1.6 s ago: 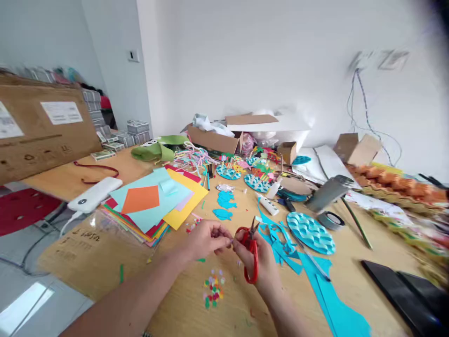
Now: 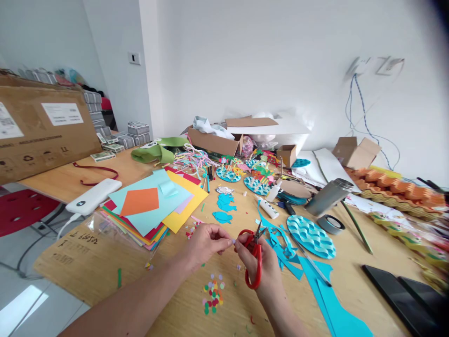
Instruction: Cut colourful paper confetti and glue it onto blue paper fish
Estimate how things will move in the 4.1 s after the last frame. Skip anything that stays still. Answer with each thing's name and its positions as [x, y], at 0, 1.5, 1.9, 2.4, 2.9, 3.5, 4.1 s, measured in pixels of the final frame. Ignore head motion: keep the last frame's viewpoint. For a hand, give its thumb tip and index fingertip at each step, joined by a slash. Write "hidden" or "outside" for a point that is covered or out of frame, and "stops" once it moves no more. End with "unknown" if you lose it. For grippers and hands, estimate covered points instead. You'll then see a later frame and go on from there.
red-handled scissors: [254, 253] [240, 260] stops
left hand: [234, 242]/[231, 244] [233, 232]/[229, 235] stops
right hand: [231, 242]/[239, 243] [224, 247]/[229, 266] [221, 250]/[229, 266] stops

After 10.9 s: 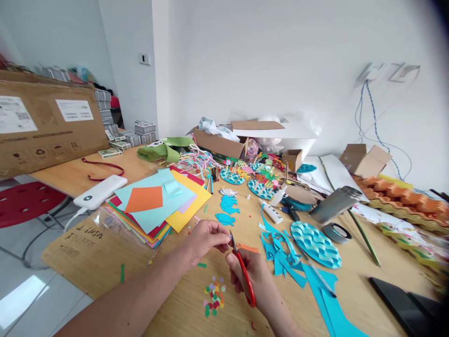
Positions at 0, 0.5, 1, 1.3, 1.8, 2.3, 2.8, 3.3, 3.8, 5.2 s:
red-handled scissors: [241, 265] [242, 264] [242, 264] [241, 265] [241, 264] [241, 264] [248, 259] [259, 253] [257, 254] [260, 251]
small lavender paper circle: [231, 242] [231, 241] [230, 241] [229, 241] [229, 241] [229, 240] [229, 239] [226, 264] [223, 289] hidden
left hand: [232, 239]/[230, 241] [233, 238]/[231, 240] [232, 240]/[230, 241] [231, 237]/[230, 240] [231, 236]/[230, 239] [230, 237]/[229, 238] [229, 239]/[228, 241] [212, 302]/[211, 307] [217, 285]/[220, 286] [221, 275]/[223, 283]
right hand: [220, 255]/[233, 272] [221, 254]/[234, 271] [220, 255]/[234, 272] [220, 254]/[234, 272] [220, 254]/[234, 272] [220, 257]/[234, 275] [228, 245]/[239, 268] [243, 233]/[248, 258] [236, 240]/[245, 260] [242, 235]/[245, 256]

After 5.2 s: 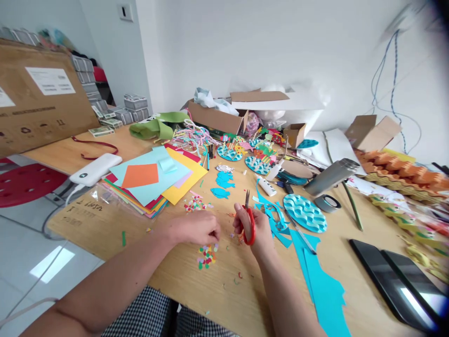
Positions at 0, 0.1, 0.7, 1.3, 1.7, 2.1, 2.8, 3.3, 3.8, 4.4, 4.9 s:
left hand: [214, 239]/[216, 245] [215, 242]/[215, 245] [221, 248]/[219, 245] [212, 239]/[216, 248] [215, 239]/[213, 245] [215, 242]/[212, 243] [215, 245]/[215, 247] [217, 238]/[216, 243] [224, 211]/[221, 216] [228, 214]/[224, 219] [231, 217]/[225, 218]
right hand: [233, 204]/[236, 223] [234, 204]/[236, 223] [234, 203]/[237, 222] [236, 203]/[239, 222] [236, 203]/[239, 222] [235, 204]/[237, 222] [234, 203]/[237, 221] [234, 204]/[238, 222] [225, 212]/[231, 218] [224, 215]/[232, 218] [228, 212]/[233, 218]

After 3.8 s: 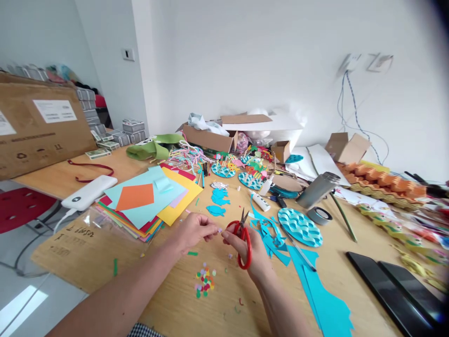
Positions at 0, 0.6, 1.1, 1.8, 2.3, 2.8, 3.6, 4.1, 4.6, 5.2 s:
red-handled scissors: [243, 239] [243, 239] [243, 240] [241, 239] [242, 239] [231, 245] stops
left hand: [220, 229]/[217, 235] [224, 232]/[220, 238] [227, 236]/[222, 237] [228, 236]/[221, 238] [226, 235]/[220, 238] [222, 221]/[219, 225] stops
right hand: [221, 231]/[227, 236] [220, 233]/[228, 237] [223, 230]/[229, 236] [221, 233]/[230, 235] [221, 229]/[229, 236] [214, 234]/[219, 248] [211, 238]/[218, 253] stops

